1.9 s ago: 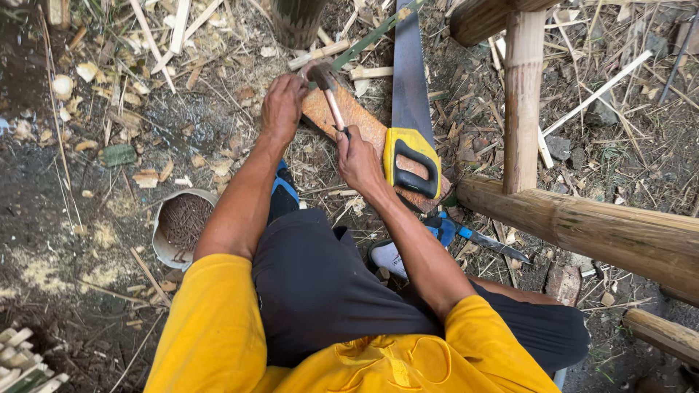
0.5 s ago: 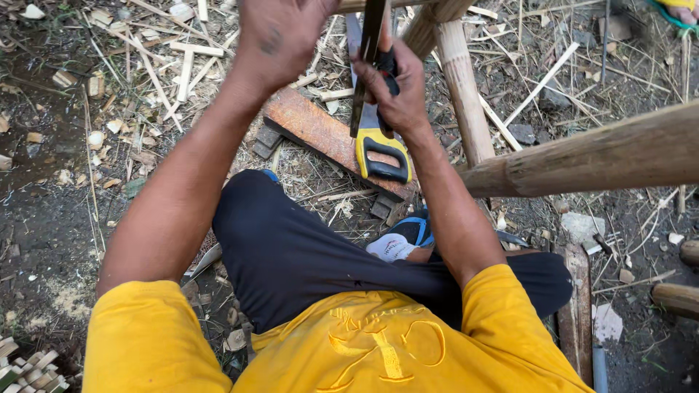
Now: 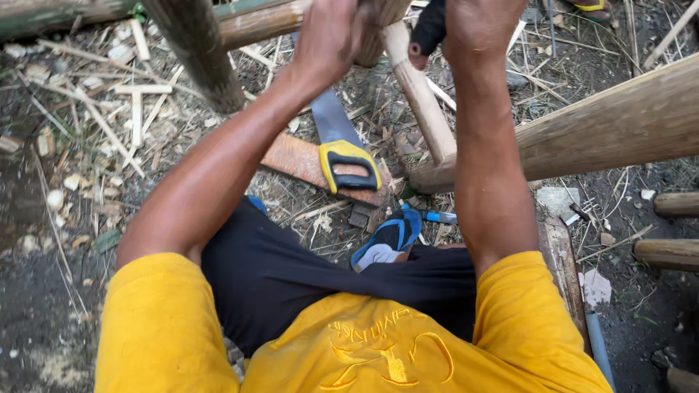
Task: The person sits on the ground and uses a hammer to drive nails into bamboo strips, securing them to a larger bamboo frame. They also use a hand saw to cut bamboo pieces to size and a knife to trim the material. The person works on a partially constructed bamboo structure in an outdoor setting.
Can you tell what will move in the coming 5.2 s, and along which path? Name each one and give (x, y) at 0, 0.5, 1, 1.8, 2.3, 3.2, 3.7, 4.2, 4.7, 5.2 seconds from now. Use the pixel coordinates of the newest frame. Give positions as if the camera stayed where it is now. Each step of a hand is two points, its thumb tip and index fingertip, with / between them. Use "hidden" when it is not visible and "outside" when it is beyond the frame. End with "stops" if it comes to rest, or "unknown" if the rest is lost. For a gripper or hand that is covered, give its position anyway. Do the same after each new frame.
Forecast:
claw hammer with black grip: (404, 33) outside outside outside outside (348, 64) (312, 56) (338, 37) (317, 57) (314, 47)
green bamboo strip: (347, 23) outside outside outside outside outside outside outside outside outside

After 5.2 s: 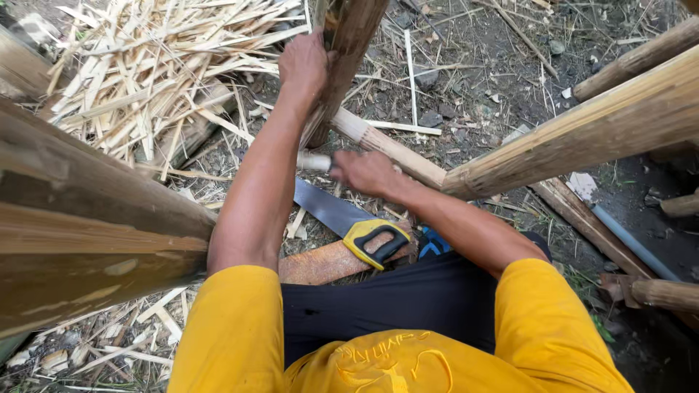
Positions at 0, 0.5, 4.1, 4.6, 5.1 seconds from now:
claw hammer with black grip: (324, 164) (340, 130) outside (401, 10) (422, 48)
right hand: (336, 175)/(350, 168) (349, 152)/(362, 145) outside unknown

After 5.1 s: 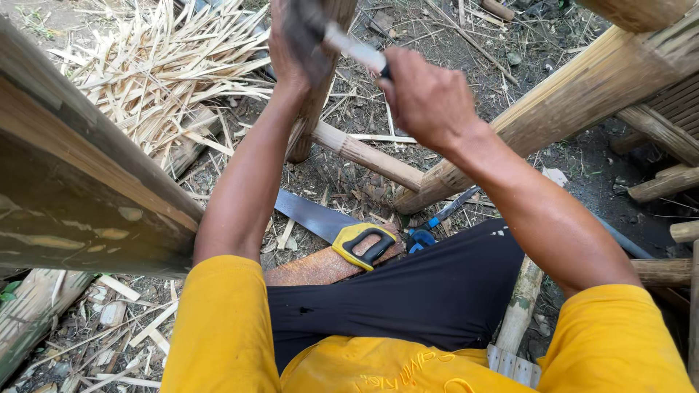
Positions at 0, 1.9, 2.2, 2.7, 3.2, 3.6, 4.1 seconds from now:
claw hammer with black grip: (366, 57) (372, 39) (343, 108) (303, 154) (354, 49) (363, 46) (346, 77)
right hand: (379, 72)/(393, 63) (370, 52)/(389, 44) (356, 126)/(373, 114) (333, 125)/(348, 111) (349, 92)/(367, 86) (354, 73)/(369, 69) (361, 95)/(380, 86)

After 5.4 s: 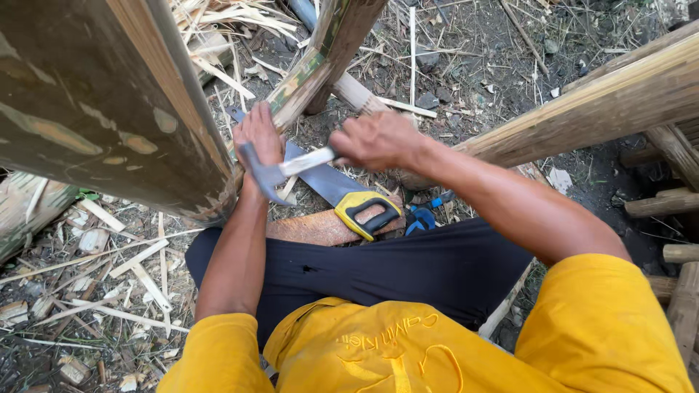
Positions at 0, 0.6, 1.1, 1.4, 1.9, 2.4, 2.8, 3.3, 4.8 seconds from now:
claw hammer with black grip: (315, 159) (334, 59) (367, 119) (375, 173) (362, 156) hidden hidden hidden hidden
left hand: (282, 138)/(260, 103) (280, 137)/(263, 107) (283, 144)/(260, 113) (286, 151)/(258, 112) (277, 135)/(256, 96) (265, 209)/(252, 203) (236, 362)/(228, 357) outside outside
right hand: (345, 129)/(357, 121) (350, 87)/(369, 81) (382, 132)/(394, 122) (381, 176)/(393, 173) (369, 159)/(366, 145) (381, 133)/(373, 130) (296, 326)/(280, 319) outside outside

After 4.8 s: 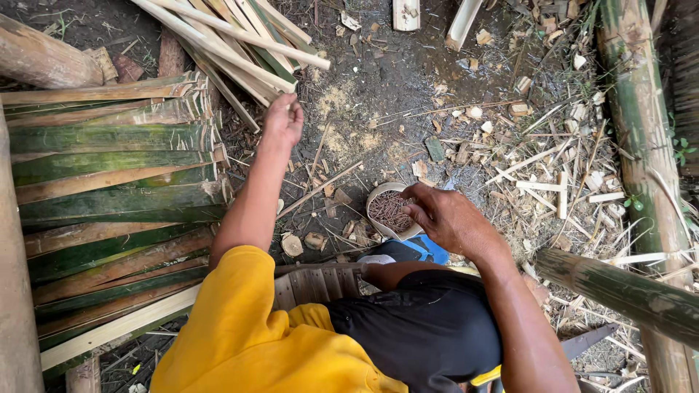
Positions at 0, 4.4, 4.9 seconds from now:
hand saw with yellow and black handle: (573, 347) outside outside
right hand: (404, 208)/(405, 195) outside outside

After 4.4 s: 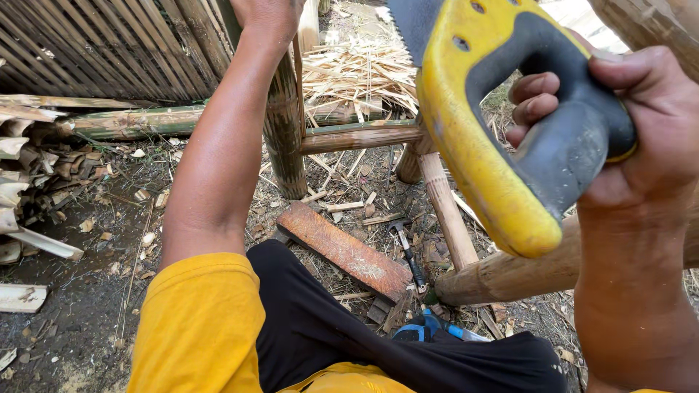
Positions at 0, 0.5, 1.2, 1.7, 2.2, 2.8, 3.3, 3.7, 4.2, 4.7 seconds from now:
hand saw with yellow and black handle: (459, 55) (478, 73) (489, 239) (328, 255) (326, 254) (345, 280) (349, 282) (315, 258) (299, 245) (301, 245)
long green bamboo strip with pale patches: hidden hidden (186, 307) (263, 296) (259, 311) (261, 308) (260, 305) (261, 308) (263, 307) (267, 313)
right hand: (619, 66)/(538, 58) (579, 32)/(530, 7) (534, 338)/(523, 303) (369, 301)/(365, 272) (369, 298)/(368, 279) (406, 336)/(401, 328) (411, 339)/(405, 331) (358, 302)/(354, 291) (339, 287)/(340, 279) (344, 287)/(343, 280)

